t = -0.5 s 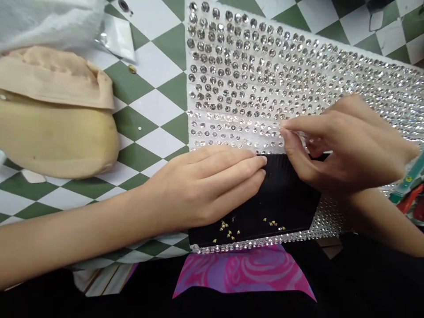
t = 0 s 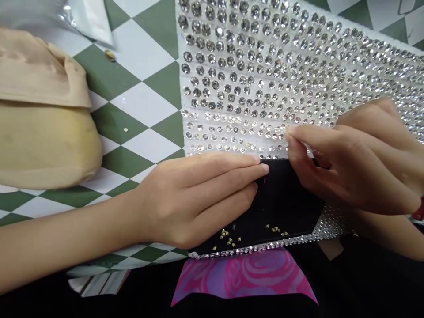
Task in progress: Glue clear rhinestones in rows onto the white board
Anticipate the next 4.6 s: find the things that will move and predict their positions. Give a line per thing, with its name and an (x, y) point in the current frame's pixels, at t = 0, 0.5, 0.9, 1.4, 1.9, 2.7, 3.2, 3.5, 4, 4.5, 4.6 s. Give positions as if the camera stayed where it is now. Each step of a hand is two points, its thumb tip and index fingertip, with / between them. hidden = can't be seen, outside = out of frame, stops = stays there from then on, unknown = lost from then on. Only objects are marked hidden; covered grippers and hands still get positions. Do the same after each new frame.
left hand: (230, 207)/(253, 199) (234, 202)/(257, 193) (253, 203)/(270, 195) unknown

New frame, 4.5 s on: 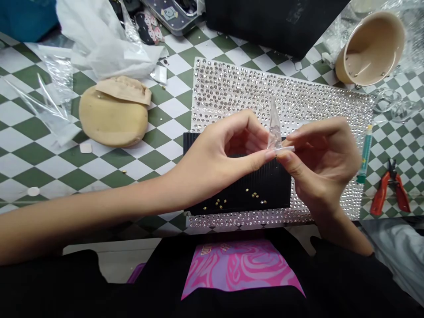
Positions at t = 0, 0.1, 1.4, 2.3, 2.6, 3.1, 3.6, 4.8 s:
clear plastic glue cone: (275, 131) (274, 131) (280, 138) (257, 125) (248, 122) (246, 123) (250, 115) (263, 120)
left hand: (290, 159)/(267, 151) (290, 157)/(266, 150) (295, 161)/(273, 158) (247, 166)/(241, 174) (245, 167)/(233, 177) stops
right hand: (278, 162)/(294, 137) (276, 164)/(291, 134) (270, 167)/(289, 143) (257, 137)/(251, 131) (246, 134)/(247, 130) (244, 134)/(243, 130) (249, 127)/(246, 124) (251, 122)/(255, 126)

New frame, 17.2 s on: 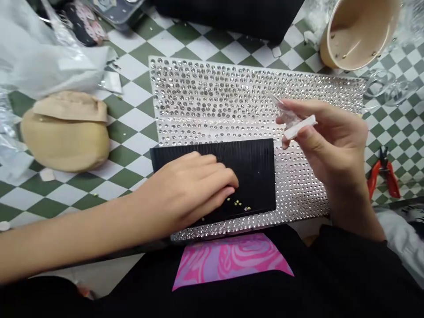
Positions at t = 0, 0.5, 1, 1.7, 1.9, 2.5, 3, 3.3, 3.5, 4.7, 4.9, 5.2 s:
clear plastic glue cone: (290, 119) (316, 145) (316, 142) (319, 142) (318, 152) (322, 152) (320, 155) (309, 145) (304, 143) (290, 120) stops
left hand: (230, 186)/(231, 188) (309, 170)/(304, 168) (296, 164)/(299, 167) (303, 173)/(306, 163) (305, 179)/(296, 179) (337, 190)/(290, 176) (316, 181)/(312, 172) (303, 160)/(296, 163) (308, 162)/(293, 167) (247, 168)/(256, 176) stops
right hand: (295, 131)/(290, 104) (310, 177)/(334, 172) (297, 169)/(309, 160) (308, 163)/(306, 170) (311, 164)/(304, 174) (291, 170)/(300, 173) (305, 175)/(317, 200) (299, 180)/(317, 148) (299, 174)/(301, 154) (282, 120)/(279, 127) (280, 119)/(279, 129) (280, 120)/(281, 131)

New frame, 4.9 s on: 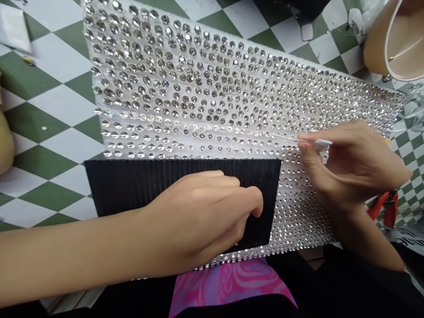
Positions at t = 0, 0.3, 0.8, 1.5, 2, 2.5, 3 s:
clear plastic glue cone: (309, 141) (308, 142) (313, 142) (324, 146) (318, 144) (324, 144) (332, 143)
right hand: (297, 137)/(292, 149) (296, 138)/(294, 151) (309, 137)/(302, 152) (315, 143)/(305, 154) (307, 143)/(303, 146) unknown

